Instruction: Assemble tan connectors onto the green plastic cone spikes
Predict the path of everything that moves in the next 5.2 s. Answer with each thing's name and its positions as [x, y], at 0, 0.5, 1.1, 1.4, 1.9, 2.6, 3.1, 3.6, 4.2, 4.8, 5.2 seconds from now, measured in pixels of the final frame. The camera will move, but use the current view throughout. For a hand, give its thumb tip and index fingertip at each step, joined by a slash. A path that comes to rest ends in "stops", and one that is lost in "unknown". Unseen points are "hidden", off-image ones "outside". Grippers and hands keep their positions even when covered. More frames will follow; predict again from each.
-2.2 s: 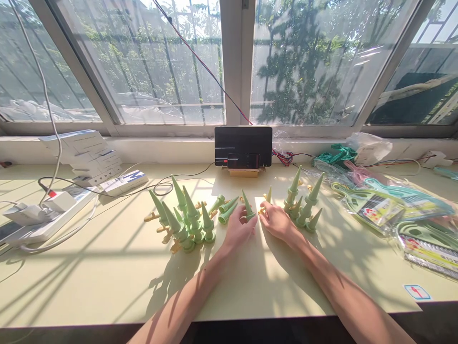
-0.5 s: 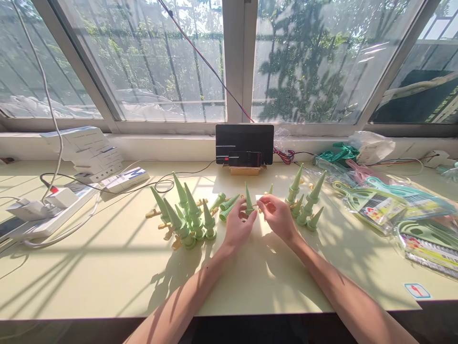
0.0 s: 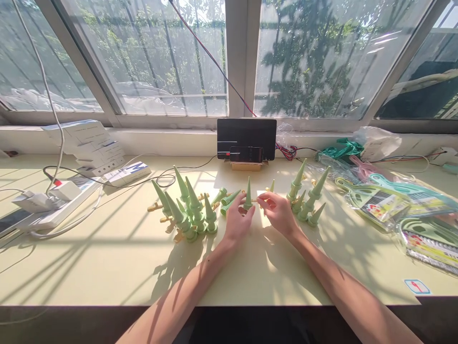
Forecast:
right hand: [259, 199]/[257, 203] [259, 201]/[256, 196] [256, 202]/[257, 199] [257, 203]/[256, 199] [255, 202]/[256, 198] [254, 199]/[255, 211] [254, 201]/[257, 213] [256, 202]/[257, 212] [253, 206]/[259, 216] [252, 205]/[259, 216] [258, 202]/[260, 211]

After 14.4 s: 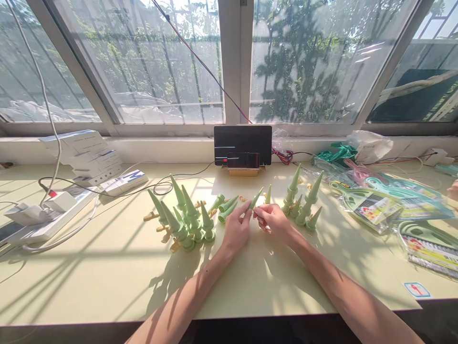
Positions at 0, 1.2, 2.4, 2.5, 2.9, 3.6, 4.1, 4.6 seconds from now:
green plastic cone spike: [254, 201] [252, 200] [257, 201] [256, 200] [251, 202] [249, 206] [250, 210] [250, 211]
left hand: [253, 210]/[254, 202] [251, 205]/[252, 202] [254, 207]/[257, 205] [254, 207]/[255, 204] [253, 208]/[251, 201] [253, 215]/[250, 207] [254, 217]/[250, 210] [255, 216]/[251, 212]

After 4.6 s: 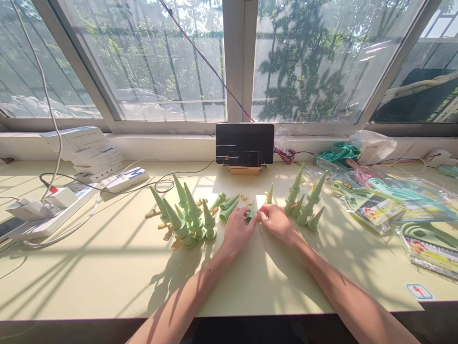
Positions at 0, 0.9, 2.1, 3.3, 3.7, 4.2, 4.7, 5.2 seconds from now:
left hand: [256, 215]/[253, 211] [266, 240]/[269, 244] [271, 240]/[272, 252] [270, 239]/[266, 248] [267, 224]/[265, 233] [258, 210]/[257, 215] [258, 209]/[256, 215] [254, 206]/[253, 214]
right hand: [259, 212]/[260, 219] [263, 203]/[261, 209] [243, 194]/[240, 193] [243, 191]/[241, 193] [261, 195]/[260, 200] [262, 196]/[258, 198] [261, 197]/[257, 200] [255, 202]/[256, 205]

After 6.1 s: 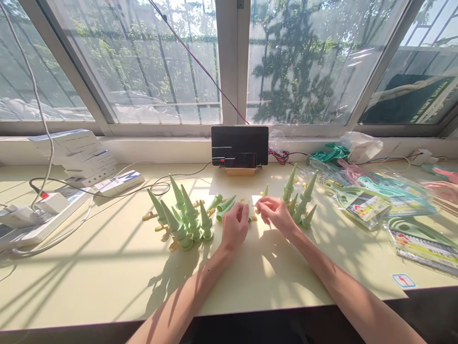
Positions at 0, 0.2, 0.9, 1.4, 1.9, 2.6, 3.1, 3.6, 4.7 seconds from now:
green plastic cone spike: [249, 217] [249, 217] [247, 212] [248, 211] [246, 207] [244, 199] stops
tan connector: [254, 218] [254, 218] [255, 218] [255, 217] [252, 211] [249, 204] stops
left hand: [249, 205]/[249, 216] [248, 205]/[247, 213] [251, 214]/[247, 214] [252, 216]/[248, 220] [249, 213]/[248, 218] [247, 205]/[247, 210] [244, 206]/[246, 208] [246, 204]/[247, 207] [252, 206]/[250, 207]

